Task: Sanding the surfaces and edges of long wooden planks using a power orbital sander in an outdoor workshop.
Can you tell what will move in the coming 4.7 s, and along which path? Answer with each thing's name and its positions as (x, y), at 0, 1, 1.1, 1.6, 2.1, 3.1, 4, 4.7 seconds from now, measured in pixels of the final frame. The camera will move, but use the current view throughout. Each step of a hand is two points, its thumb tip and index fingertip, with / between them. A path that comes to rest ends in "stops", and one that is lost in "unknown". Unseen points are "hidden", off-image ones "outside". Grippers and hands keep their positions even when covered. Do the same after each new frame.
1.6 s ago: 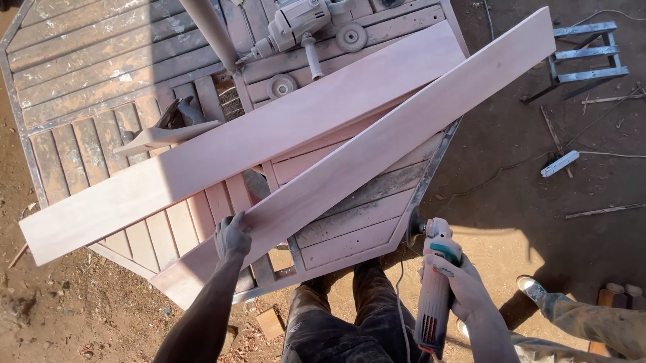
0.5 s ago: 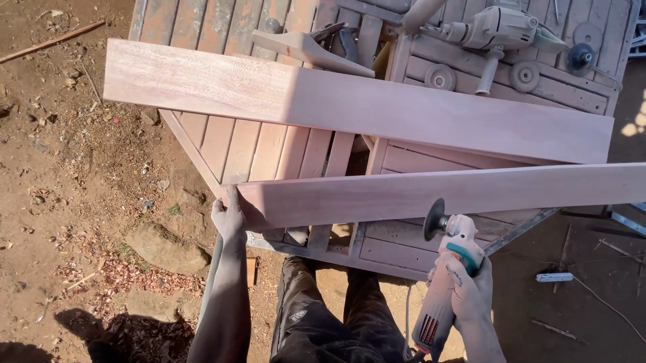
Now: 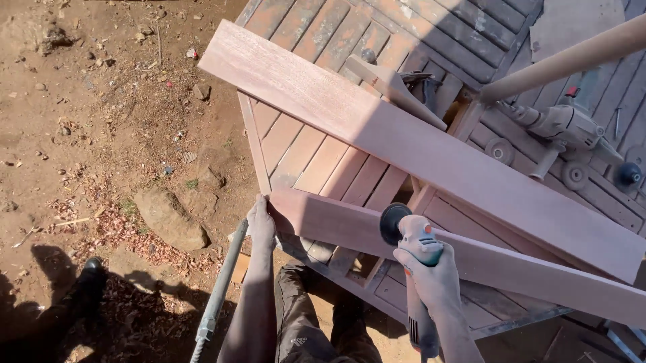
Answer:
long pinkish wooden plank: (459, 256) (427, 250) (430, 248) (458, 254) (476, 267) (497, 288) (440, 274) (419, 263)
handheld power sander with black disc: (419, 267) (299, 199) (304, 200) (424, 252) (580, 328) outside (502, 362) (401, 288)
left hand: (260, 195)/(272, 195) (255, 190)/(275, 190) (254, 192)/(273, 192) (253, 191)/(271, 193) (267, 197)/(272, 194) (275, 242)/(267, 233) (325, 248)/(324, 231) (306, 245)/(305, 225)
right hand: (397, 251)/(425, 246) (279, 209)/(306, 187) (285, 211)/(315, 190) (404, 242)/(439, 232) (571, 304)/(582, 312) outside (488, 347)/(515, 352) (382, 284)/(409, 277)

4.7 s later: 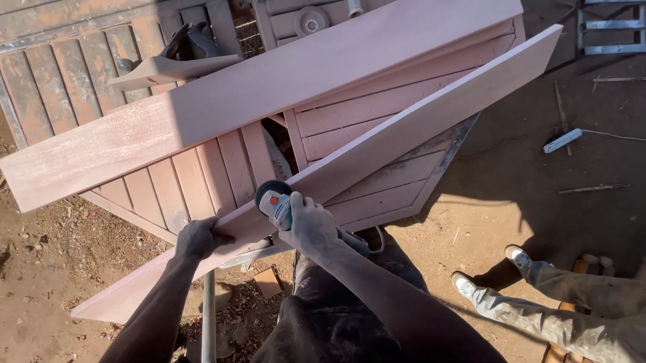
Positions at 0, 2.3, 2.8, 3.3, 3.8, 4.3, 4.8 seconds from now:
long pinkish wooden plank: (338, 169) (321, 184) (308, 186) (283, 217) (241, 251) (249, 252) (265, 232)
handheld power sander with black disc: (298, 217) hidden hidden (190, 228) (114, 293) (126, 291) (278, 230)
left hand: (234, 244)/(223, 231) (179, 240)/(150, 249) (116, 267)/(126, 266) (148, 263)/(151, 260) (135, 273)/(138, 269) (139, 275)/(146, 270) (140, 277)/(144, 276)

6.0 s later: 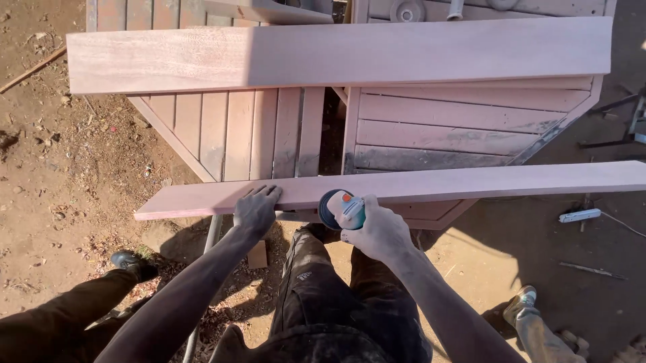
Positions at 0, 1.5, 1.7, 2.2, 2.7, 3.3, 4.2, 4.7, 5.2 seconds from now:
long pinkish wooden plank: (404, 187) (403, 177) (420, 159) (398, 150) (398, 146) (337, 159) (324, 156) (305, 171) (307, 164)
handheld power sander with black disc: (355, 215) outside outside (573, 279) (471, 232) (377, 198) (156, 209) (150, 207) (303, 190)
left hand: (270, 204)/(280, 190) (337, 179)/(333, 161) (384, 170)/(379, 142) (382, 186)/(373, 128) (195, 162)/(152, 182) (166, 192)/(182, 193) (181, 183)/(187, 181) (167, 185)/(172, 187) (164, 189)/(173, 188)
right hand: (340, 231)/(362, 205) outside outside (572, 263)/(576, 267) (476, 223)/(481, 215) (371, 208)/(377, 188) (147, 230)/(157, 190) (145, 224)/(151, 191) (281, 205)/(304, 175)

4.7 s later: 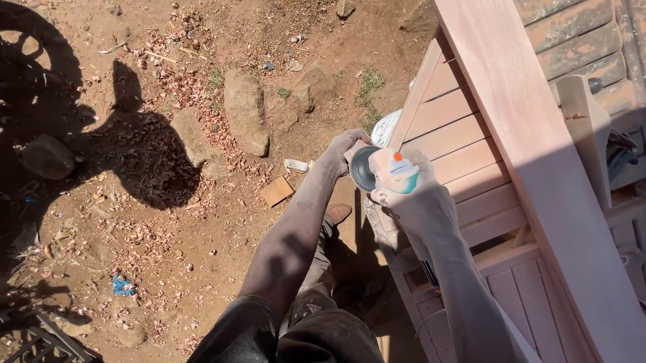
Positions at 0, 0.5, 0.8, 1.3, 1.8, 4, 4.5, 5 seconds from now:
long pinkish wooden plank: (485, 292) (474, 274) (494, 312) (545, 344) (497, 326) (507, 308) (531, 293) (502, 250)
handheld power sander with black disc: (401, 187) (495, 327) outside outside outside hidden hidden (531, 289)
left hand: (368, 136)/(367, 140) (367, 139)/(368, 142) (367, 138)/(372, 142) (435, 170)/(425, 137) (404, 222)/(414, 210) (437, 205)/(432, 176) (447, 154)/(397, 119) (384, 115)/(387, 128)
right hand: (387, 196)/(411, 173) (473, 315)/(498, 309) outside outside outside unknown

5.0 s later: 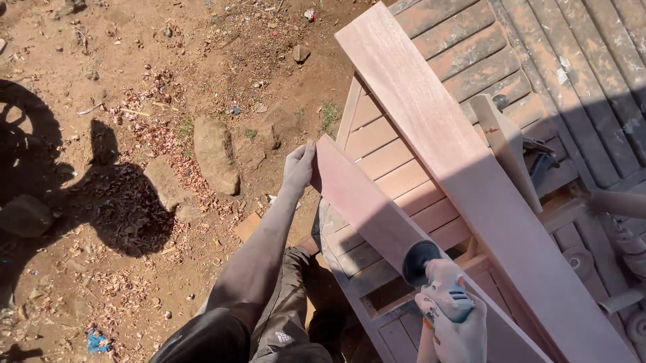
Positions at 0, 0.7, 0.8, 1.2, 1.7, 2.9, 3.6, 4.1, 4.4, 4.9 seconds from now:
long pinkish wooden plank: (439, 262) (424, 265) (422, 266) (438, 289) (453, 297) (495, 332) (495, 338) (468, 321) (474, 325) outside
handheld power sander with black disc: (446, 297) (340, 160) (338, 161) (391, 220) outside outside (481, 335) outside outside outside
left hand: (313, 144)/(318, 156) (295, 141)/(313, 150) (297, 140)/(314, 150) (299, 140)/(313, 152) (293, 136)/(308, 146) (402, 259)/(425, 245) (397, 253)/(416, 232) (389, 253)/(400, 225) (402, 277)/(418, 252) (484, 355)/(496, 338)
right hand: (417, 290)/(449, 277) (322, 166)/(356, 151) (323, 167)/(355, 151) (372, 222)/(411, 213) (514, 361)/outside outside (469, 326)/(495, 328) outside outside outside

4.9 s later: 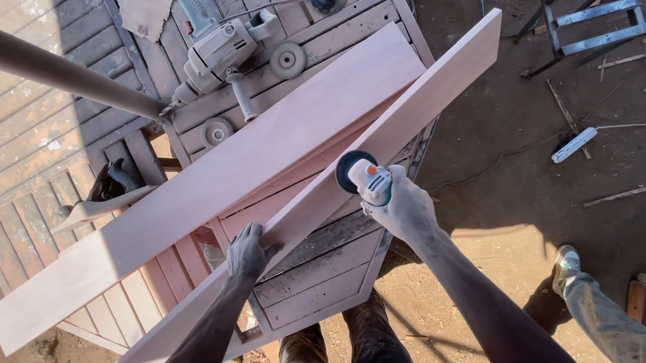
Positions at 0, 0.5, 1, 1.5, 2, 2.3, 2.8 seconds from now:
long pinkish wooden plank: (313, 207) (310, 207) (315, 201) (296, 206) (301, 236) (273, 255) (238, 264)
handheld power sander with black disc: (378, 188) (416, 122) (579, 26) (510, 231) (459, 313) outside outside
left hand: (281, 249)/(262, 238) (281, 246)/(258, 238) (280, 249)/(254, 239) (278, 249)/(256, 240) (279, 263)/(275, 257) (251, 280)/(262, 263) (206, 329)/(214, 309)
right hand: (360, 209)/(385, 179) (404, 142)/(431, 113) (563, 17)/(605, 6) (510, 216)/(514, 197) (450, 317)/(459, 300) (409, 362)/(415, 351) outside

